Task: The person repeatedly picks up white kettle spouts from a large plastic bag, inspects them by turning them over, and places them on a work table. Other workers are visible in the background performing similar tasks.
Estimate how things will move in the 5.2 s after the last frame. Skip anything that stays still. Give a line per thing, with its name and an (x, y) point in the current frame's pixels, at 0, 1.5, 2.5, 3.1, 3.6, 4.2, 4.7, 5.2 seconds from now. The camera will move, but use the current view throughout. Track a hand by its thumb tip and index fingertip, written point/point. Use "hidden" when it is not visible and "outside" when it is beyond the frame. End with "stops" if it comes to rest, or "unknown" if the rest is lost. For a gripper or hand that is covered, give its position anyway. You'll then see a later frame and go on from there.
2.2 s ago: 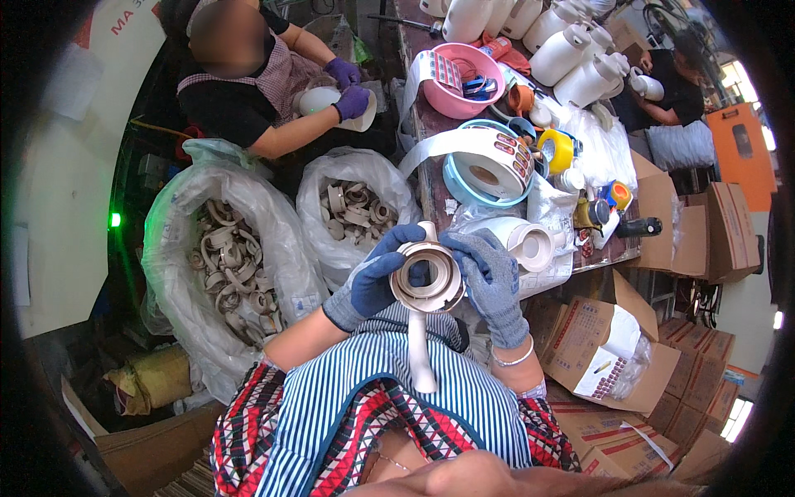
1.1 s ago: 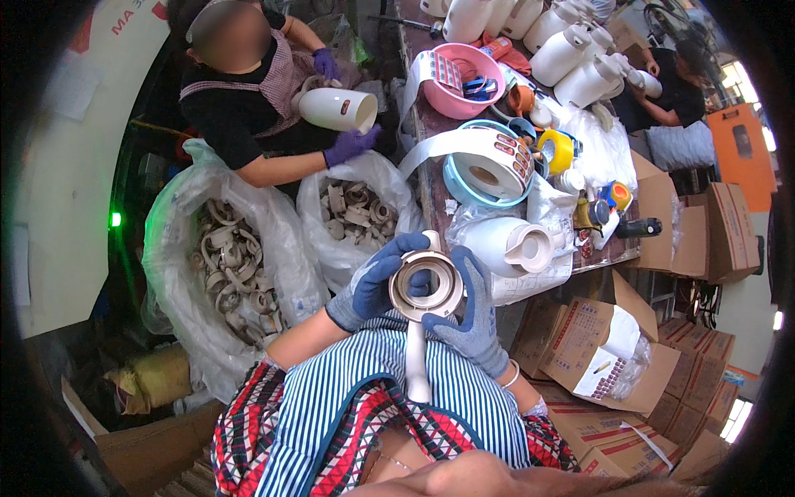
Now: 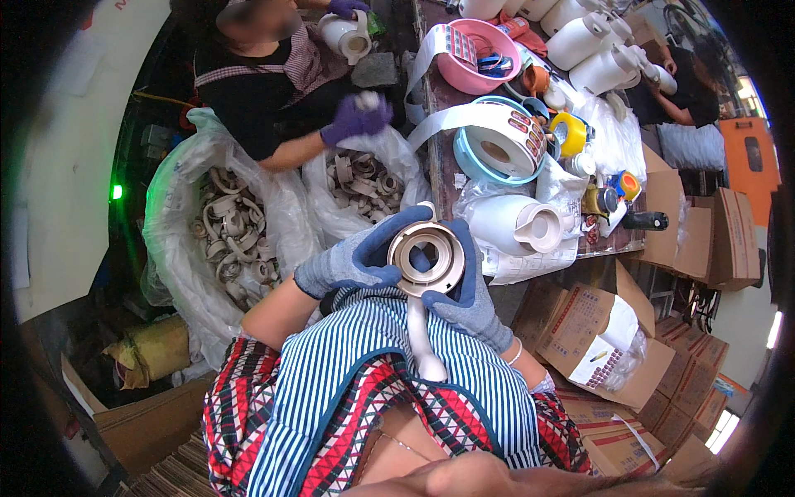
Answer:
white kettle spout with handle: (425, 262) (430, 261) (439, 232) (430, 223) (405, 232) (417, 231) stops
left hand: (403, 284)/(420, 210) (401, 246)/(420, 195) (415, 205)/(428, 175) (403, 216)/(405, 192) (378, 224)/(387, 211) (408, 242)/(410, 210) (395, 254)/(396, 193) (403, 256)/(394, 191)
right hand: (422, 302)/(455, 226) (461, 316)/(462, 222) (479, 229)/(462, 202) (451, 218)/(435, 201) (412, 251)/(414, 223) (412, 258)/(419, 225) (431, 256)/(439, 213) (431, 258)/(448, 210)

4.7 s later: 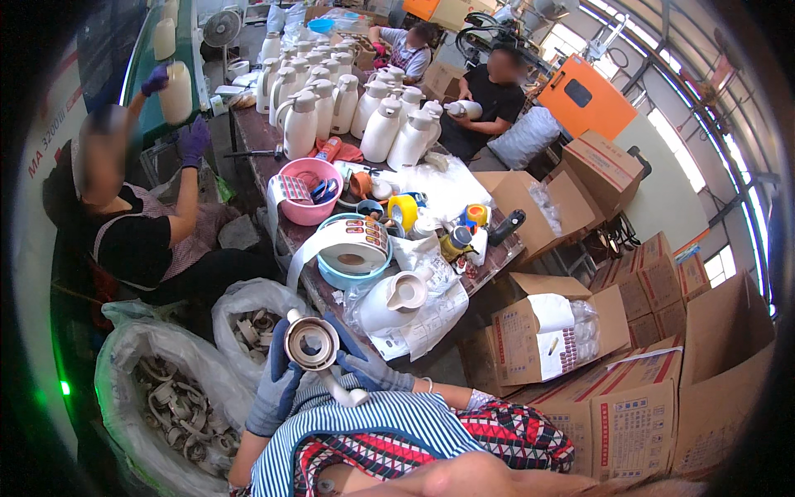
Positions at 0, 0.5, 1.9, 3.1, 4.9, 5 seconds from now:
white kettle spout with handle: (312, 345) (315, 345) (281, 341) hidden hidden hidden
white kettle spout with handle: hidden hidden (196, 428) (276, 335) (313, 362) (312, 361)
thin metal ring: hidden hidden hidden (268, 337) (312, 359) (311, 359)
left hand: (306, 362)/(287, 323) (311, 361)/(285, 322) (203, 424)/(189, 434) (236, 359)/(252, 350) (284, 356)/(300, 337) (287, 359)/(295, 336)
right hand: (335, 355)/(326, 325) (336, 357)/(332, 319) (286, 334)/(285, 335) (291, 328)/(283, 311) (331, 346)/(326, 328) (330, 344)/(325, 328)

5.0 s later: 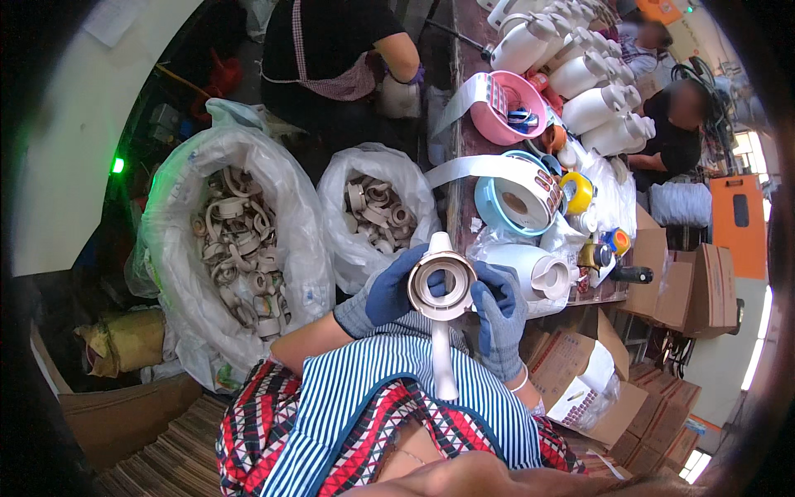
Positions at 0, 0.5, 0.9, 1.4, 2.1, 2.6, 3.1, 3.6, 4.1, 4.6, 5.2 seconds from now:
white kettle spout with handle: (441, 288) (443, 290) (447, 294) (439, 287) (445, 300) (434, 297) (431, 290) (449, 286) (452, 291) (456, 304) (462, 308)
thin metal ring: (442, 286) (445, 288) (447, 291) (528, 281) (491, 273) (483, 270) (519, 271) (470, 282) (466, 294) (458, 305) (463, 308)
left hand: (416, 269)/(438, 250) (416, 257)/(444, 257) (418, 256)/(455, 261) (436, 285)/(447, 253) (446, 309)/(455, 263) (436, 308)/(442, 265) (433, 301)/(435, 257) (444, 285)/(456, 251) (419, 234)/(460, 249) (439, 256)/(467, 255) (444, 257)/(468, 258)
right hand: (474, 287)/(479, 266) (475, 287)/(478, 272) (476, 293)/(486, 279) (508, 264)/(492, 256) (467, 263)/(449, 249) (515, 266)/(511, 250) (536, 265)/(535, 252) (510, 270)/(507, 254) (498, 278)/(499, 255) (492, 289)/(492, 266) (498, 306)/(502, 276)

